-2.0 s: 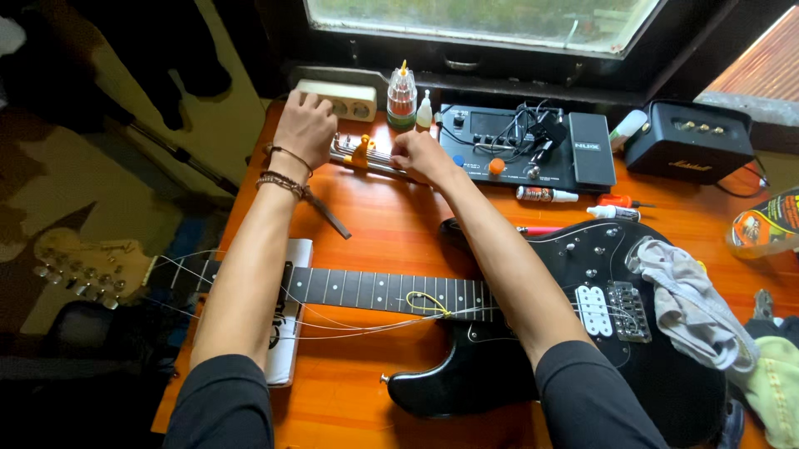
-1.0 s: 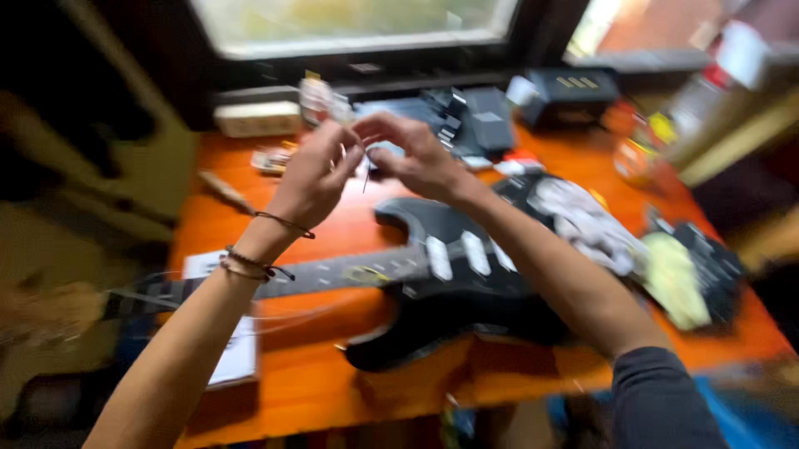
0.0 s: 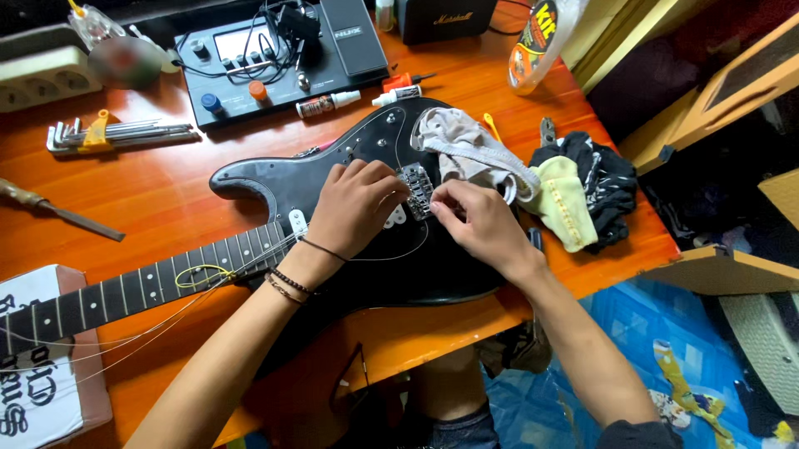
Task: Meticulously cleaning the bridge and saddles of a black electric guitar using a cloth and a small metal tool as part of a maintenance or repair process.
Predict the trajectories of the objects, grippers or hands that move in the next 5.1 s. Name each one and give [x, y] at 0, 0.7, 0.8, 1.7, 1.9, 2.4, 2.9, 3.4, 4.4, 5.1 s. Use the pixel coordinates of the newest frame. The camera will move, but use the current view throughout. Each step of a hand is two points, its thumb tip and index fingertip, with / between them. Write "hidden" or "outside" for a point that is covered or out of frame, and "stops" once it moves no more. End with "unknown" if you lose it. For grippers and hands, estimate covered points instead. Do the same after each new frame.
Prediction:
right hand: [431, 205]/[431, 203] [422, 201]/[420, 200] [421, 201]/[419, 200] [418, 203]/[419, 203] [417, 202]/[420, 203] [416, 205]/[412, 202] [415, 208]/[414, 210] [419, 209]/[414, 207] [421, 211]/[414, 204] [425, 205]/[414, 208]

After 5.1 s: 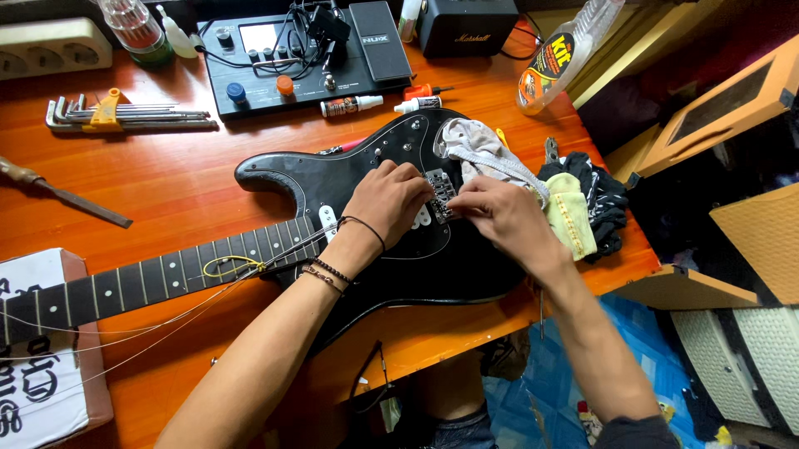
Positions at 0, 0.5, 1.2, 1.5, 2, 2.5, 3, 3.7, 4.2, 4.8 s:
small metal hex key: [447, 207] [447, 204] [469, 253] [453, 246] [432, 212] [416, 211] [422, 210] [426, 201] [432, 194] [443, 202]
left hand: [426, 197]/[429, 197] [427, 198]/[428, 196] [426, 197]/[430, 196] [427, 199]/[429, 196] [426, 199]/[428, 197] [426, 199]/[424, 197] [434, 216]/[435, 193] [424, 206]/[437, 182] [409, 196]/[425, 160] [412, 193]/[422, 197]
right hand: [458, 208]/[448, 210] [466, 192]/[457, 206] [451, 224]/[442, 222] [455, 230]/[443, 227] [437, 216]/[433, 216] [439, 210]/[433, 211] [440, 208]/[428, 206] [441, 206]/[429, 203] [436, 203]/[433, 192] [451, 203]/[441, 201]

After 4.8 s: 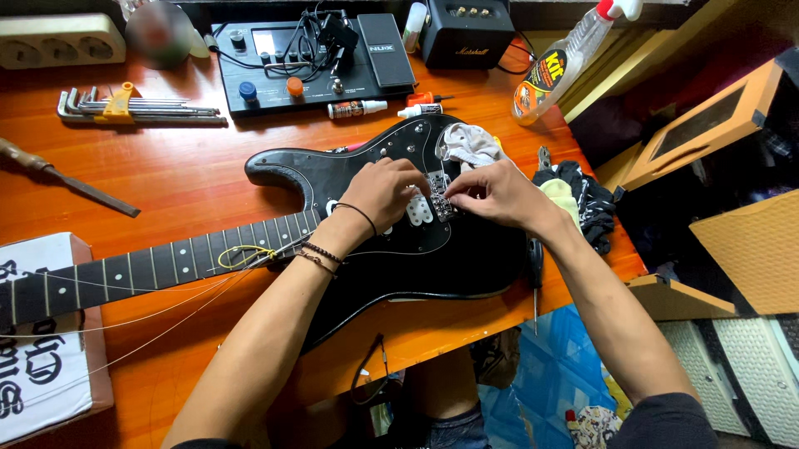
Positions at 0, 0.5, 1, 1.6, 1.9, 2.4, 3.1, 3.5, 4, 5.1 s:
small metal hex key: [444, 198] [446, 198] [449, 201] [454, 204] [453, 206] [438, 213] [414, 224] [411, 206] [417, 219] [425, 206]
light grey cloth: [474, 147] [474, 147] [474, 147] [493, 156] [514, 177] [528, 199] stops
left hand: [414, 191]/[424, 196] [424, 207]/[425, 204] [437, 219]/[426, 203] [440, 219]/[425, 203] [442, 219]/[427, 202] [439, 219]/[425, 203] [421, 224]/[419, 204] [410, 206]/[423, 203] [419, 214]/[418, 204] [408, 200]/[430, 204]
right hand: [452, 200]/[443, 198] [450, 199]/[453, 200] [454, 199]/[452, 199] [457, 201]/[455, 202] [462, 210]/[457, 210] [480, 248]/[470, 223] [420, 229]/[411, 233] [413, 211]/[408, 211] [420, 227]/[412, 226] [446, 210]/[438, 210]

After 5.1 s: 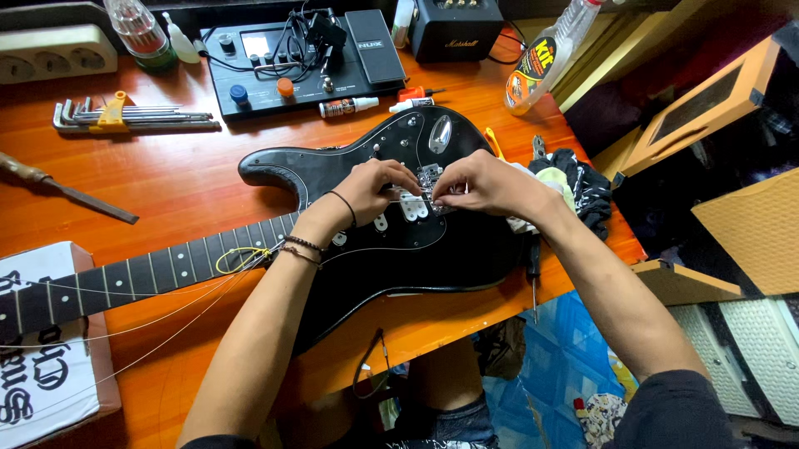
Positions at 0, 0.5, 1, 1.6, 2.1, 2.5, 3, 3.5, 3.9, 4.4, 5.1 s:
small metal hex key: [418, 198] [435, 192] [463, 185] [454, 191] [452, 190] [453, 189] [448, 191] [451, 192] [453, 195] [450, 194] [456, 190]
left hand: [401, 194]/[423, 196] [405, 197]/[421, 197] [426, 210]/[420, 200] stops
right hand: [439, 202]/[431, 202] [451, 202]/[442, 196] [484, 180]/[483, 177] [473, 177]/[474, 188] [473, 181]/[475, 190] [467, 175]/[462, 181] [468, 181]/[468, 188] [465, 182]/[460, 187] [465, 187]/[465, 199] [459, 189]/[458, 204] [473, 189]/[463, 184]

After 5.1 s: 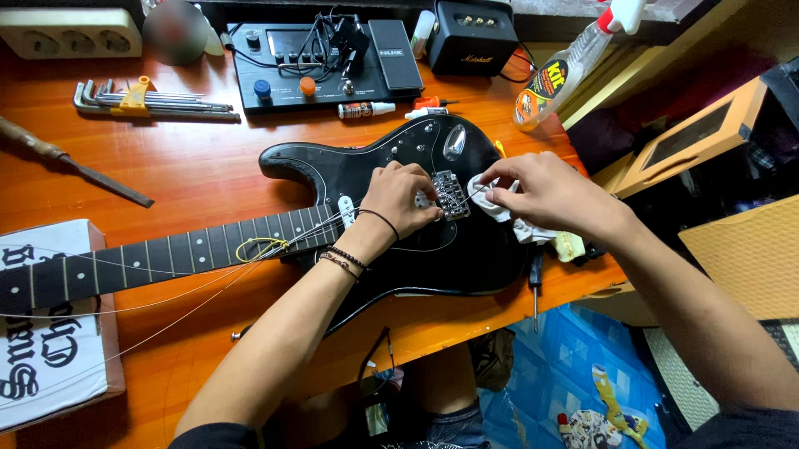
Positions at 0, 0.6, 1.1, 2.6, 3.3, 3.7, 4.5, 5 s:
right hand: [492, 193]/[481, 189] [480, 187]/[482, 202] [484, 182]/[476, 174] [480, 195]/[471, 194] [473, 181]/[471, 180] [480, 185]/[476, 190] stops

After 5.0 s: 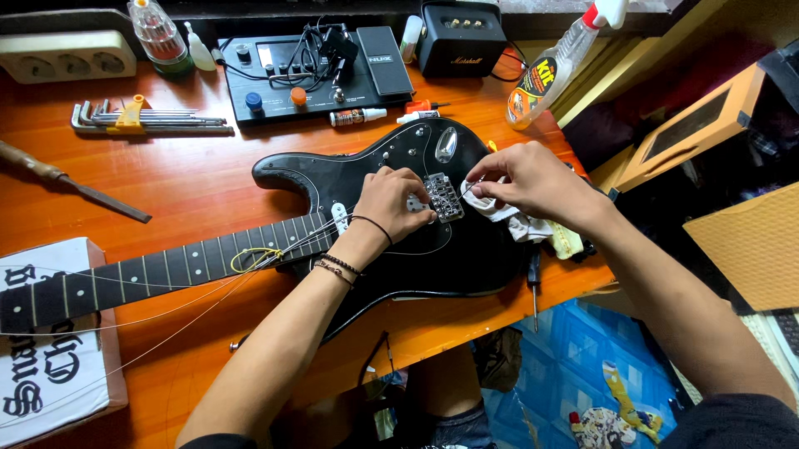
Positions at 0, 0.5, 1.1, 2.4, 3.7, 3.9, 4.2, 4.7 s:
right hand: [473, 191]/[466, 185] [485, 193]/[467, 193] [478, 186]/[468, 185] [489, 193]/[480, 200] [489, 199]/[470, 198] [474, 226]/[445, 210] [483, 240]/[450, 218] [489, 236]/[458, 225]

